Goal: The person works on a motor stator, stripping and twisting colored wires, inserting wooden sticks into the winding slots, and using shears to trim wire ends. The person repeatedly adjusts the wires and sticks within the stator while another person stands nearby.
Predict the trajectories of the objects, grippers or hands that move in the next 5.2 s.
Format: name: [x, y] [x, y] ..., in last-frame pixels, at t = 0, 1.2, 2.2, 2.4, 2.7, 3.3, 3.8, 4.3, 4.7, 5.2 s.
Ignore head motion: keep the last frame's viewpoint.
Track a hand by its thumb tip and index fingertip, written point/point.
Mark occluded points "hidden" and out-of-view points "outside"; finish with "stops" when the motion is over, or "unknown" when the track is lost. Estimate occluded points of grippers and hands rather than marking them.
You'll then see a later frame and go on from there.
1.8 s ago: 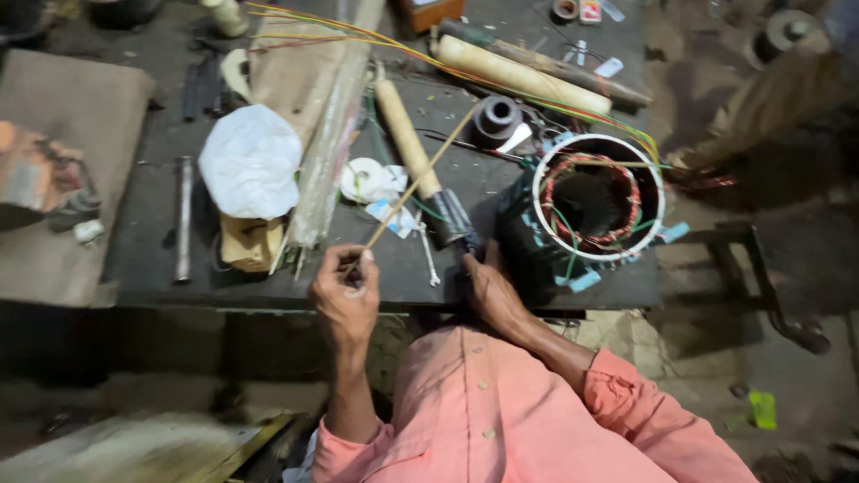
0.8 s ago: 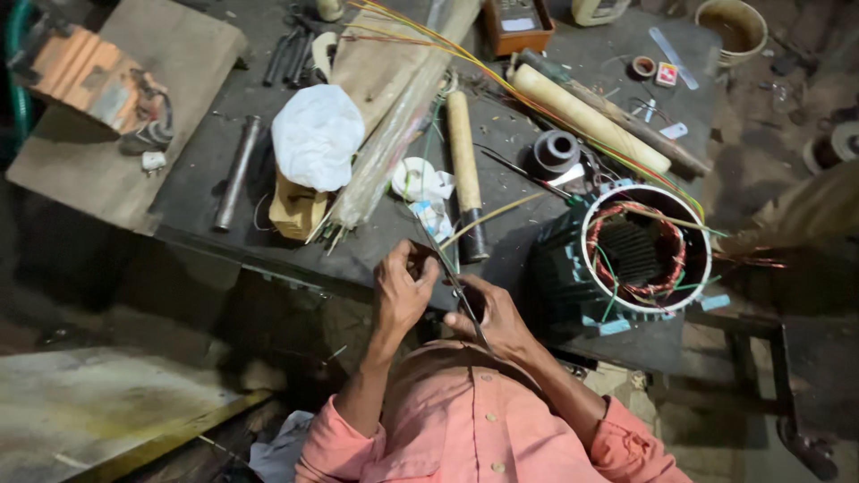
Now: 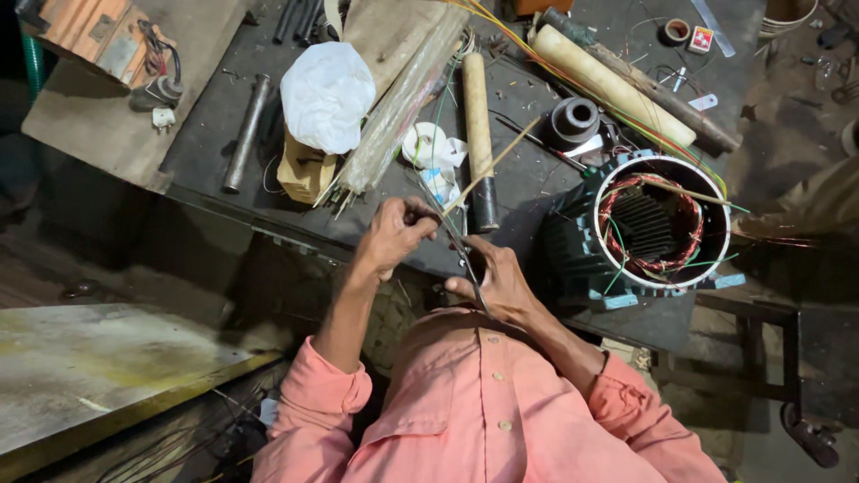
metal shears: [460, 252] [484, 206] stops
long thin tan sleeve stick: [490, 166] [599, 182] hidden hidden hidden hidden hidden hidden hidden hidden
short tan sleeve stick: hidden hidden [696, 350] [677, 335] [772, 322] outside outside outside outside outside
left hand: [438, 219]/[434, 224] [668, 387]/[675, 366] [711, 335]/[730, 327] [721, 320]/[740, 315] [782, 312]/[804, 309] outside outside outside outside outside
right hand: [443, 284]/[458, 239] [620, 375]/[626, 345] [707, 375]/[702, 367] [695, 357]/[694, 359] [777, 344]/[766, 351] outside outside outside outside outside

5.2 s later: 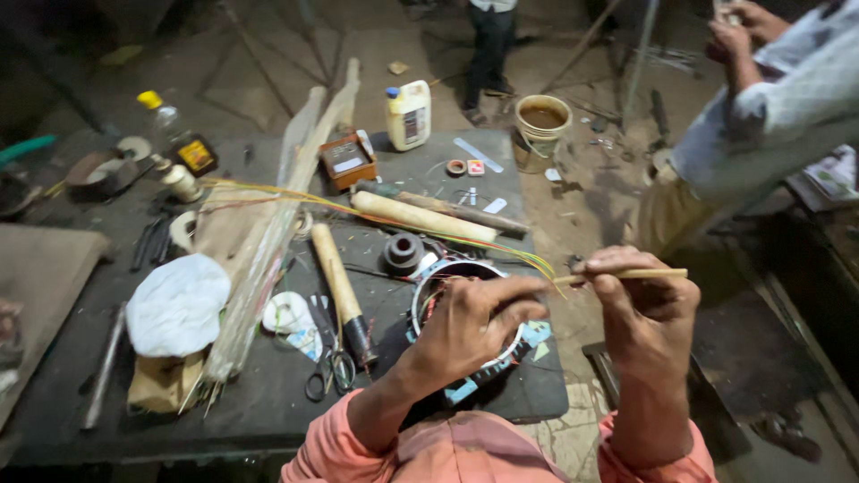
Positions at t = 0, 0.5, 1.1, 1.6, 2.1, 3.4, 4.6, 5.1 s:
short tan sleeve stick: [621, 275] [571, 301] [521, 327] hidden hidden [461, 317] stops
left hand: [540, 305]/[542, 287] [512, 338]/[516, 329] [484, 340]/[497, 298] [524, 347]/[542, 335] [536, 345]/[548, 320] [414, 267]/[420, 259] [410, 340]/[394, 328] [509, 373]/[511, 363]
right hand: [590, 278]/[588, 275] [534, 318]/[532, 312] [492, 344]/[486, 322] [478, 352]/[472, 320] [467, 337]/[464, 301] [546, 293]/[553, 277] [539, 237]/[529, 230] [529, 355]/[516, 346]

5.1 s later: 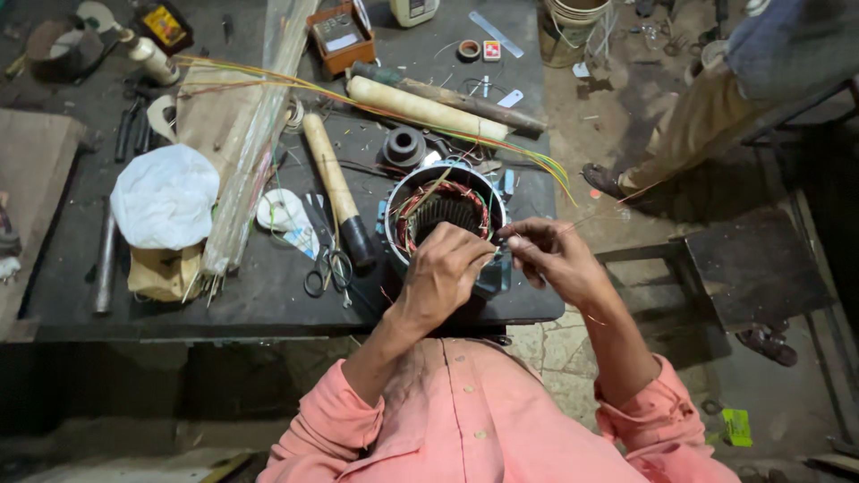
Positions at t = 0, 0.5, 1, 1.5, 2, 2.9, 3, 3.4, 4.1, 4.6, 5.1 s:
motor stator with copper windings: [446, 225] [446, 225] [446, 225] [446, 225] [446, 225] [446, 225] [446, 225] [446, 225] [454, 214] [477, 212] [470, 213]
left hand: [487, 257]/[489, 247] [484, 238]/[486, 225] [512, 201]/[518, 183] [512, 188]/[519, 173] [505, 192]/[513, 179] [503, 196]/[510, 176] [486, 196]/[491, 170] [352, 213]/[362, 210] [384, 172]/[404, 159] [410, 225]/[409, 205] [445, 281]/[455, 276]
right hand: [511, 242]/[499, 234] [512, 221]/[500, 232] [528, 196]/[523, 216] [537, 191]/[537, 169] [518, 206]/[513, 202] [541, 201]/[523, 226] [552, 206]/[529, 232] [515, 250]/[522, 213] [485, 254]/[522, 195] [533, 241]/[538, 173] [542, 265]/[547, 248]

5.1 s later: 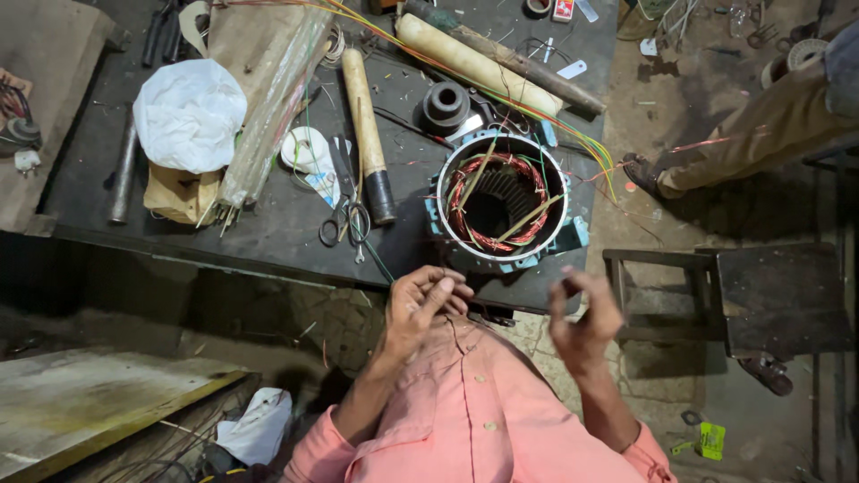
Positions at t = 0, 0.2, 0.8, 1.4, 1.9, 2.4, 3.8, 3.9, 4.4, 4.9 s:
long green wire sleeve: hidden hidden hidden [272, 141] [267, 159] [160, 227] [479, 288] [475, 281] [471, 292] [465, 259]
left hand: [448, 281]/[459, 275] [453, 279]/[468, 280] [252, 256]/[267, 244] [300, 144]/[287, 149] [247, 122]/[241, 138] [63, 265]/[88, 249] [463, 287]/[471, 270] [450, 285]/[459, 262] [421, 254]/[431, 248] [265, 146]/[272, 150]
right hand: [554, 284]/[563, 269] [494, 304]/[495, 280] [564, 253]/[546, 242] [549, 292]/[535, 261] [611, 303]/[608, 283] [620, 317]/[647, 255] [520, 313]/[517, 300] [514, 308]/[512, 297] [508, 321]/[505, 307] [658, 374]/[660, 362]

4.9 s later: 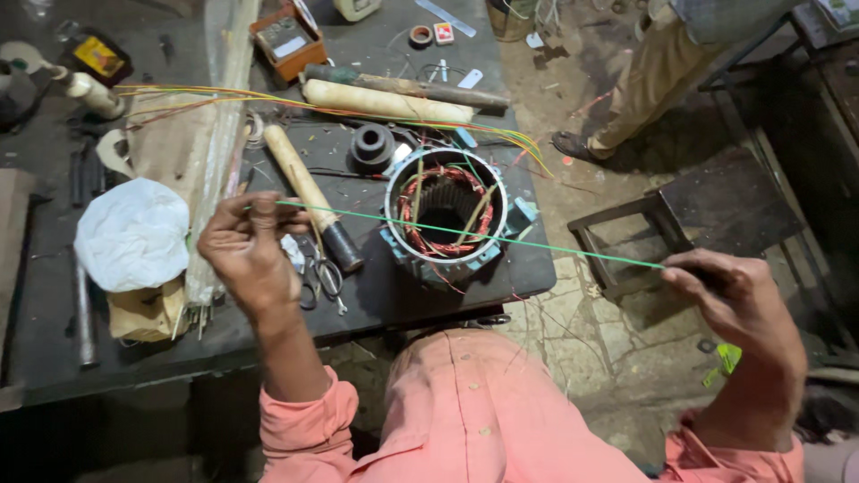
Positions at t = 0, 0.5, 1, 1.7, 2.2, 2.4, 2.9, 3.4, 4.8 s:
long green wire sleeve: [470, 235] [464, 254] [399, 243] [328, 231] [334, 211] [334, 204] [338, 202] [346, 212] [458, 219]
left hand: [264, 194]/[269, 198] [433, 248]/[435, 245] [417, 287]/[430, 259] [315, 228]/[325, 205] [336, 222]/[332, 192] [340, 220]/[334, 187] [343, 211]/[340, 180] [356, 210]/[347, 181] [428, 228]/[397, 187]
right hand: [670, 275]/[668, 265] [529, 284]/[524, 229] [582, 289]/[564, 271] [361, 258]/[365, 239] [353, 238]/[362, 243] [354, 234]/[362, 236] [355, 228]/[364, 231] [396, 253]/[369, 218] [512, 228]/[484, 210]

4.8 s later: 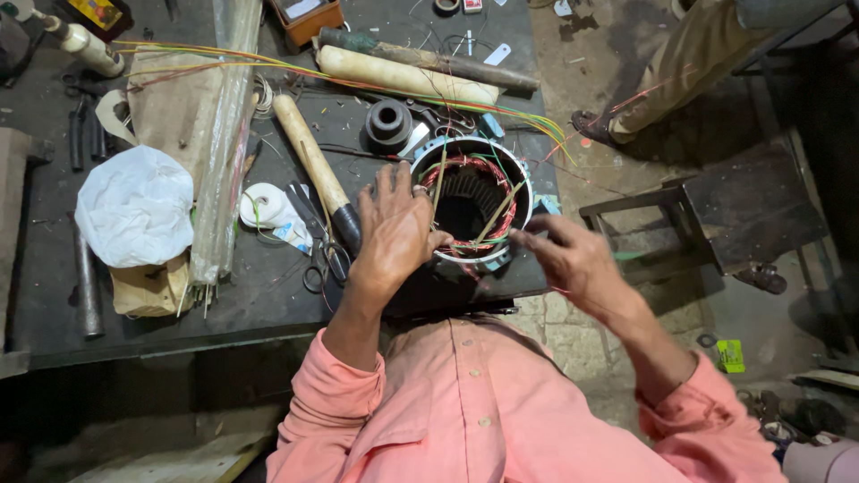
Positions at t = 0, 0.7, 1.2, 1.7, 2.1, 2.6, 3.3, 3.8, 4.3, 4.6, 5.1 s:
metal shears: [319, 244] [319, 244] [319, 244] [319, 244] [319, 244] [319, 244] [319, 244] [319, 244] [311, 221] [314, 230] [336, 270]
long green wire sleeve: [486, 243] [645, 151] [649, 161] [635, 153] [632, 162] [631, 169] [509, 145] stops
green wire sleeve: hidden hidden hidden hidden hidden hidden hidden [237, 338] [27, 335] [113, 279] [224, 239]
left hand: [450, 243]/[418, 196] [452, 243]/[424, 205] [450, 240]/[422, 209] [448, 243]/[423, 209] [449, 242]/[427, 207] [449, 245]/[426, 211] [440, 345]/[424, 343] [206, 368]/[190, 365] [35, 366]/[34, 372] [115, 323]/[115, 326] [210, 266]/[205, 266]
right hand: [542, 252]/[514, 232] [524, 215]/[520, 207] [518, 208]/[516, 202] [516, 211]/[516, 205] [518, 212]/[522, 206] [524, 218]/[527, 205] [465, 335]/[464, 325] [267, 350]/[255, 334] [251, 285]/[237, 265] [245, 278]/[247, 263] [283, 332]/[290, 318]

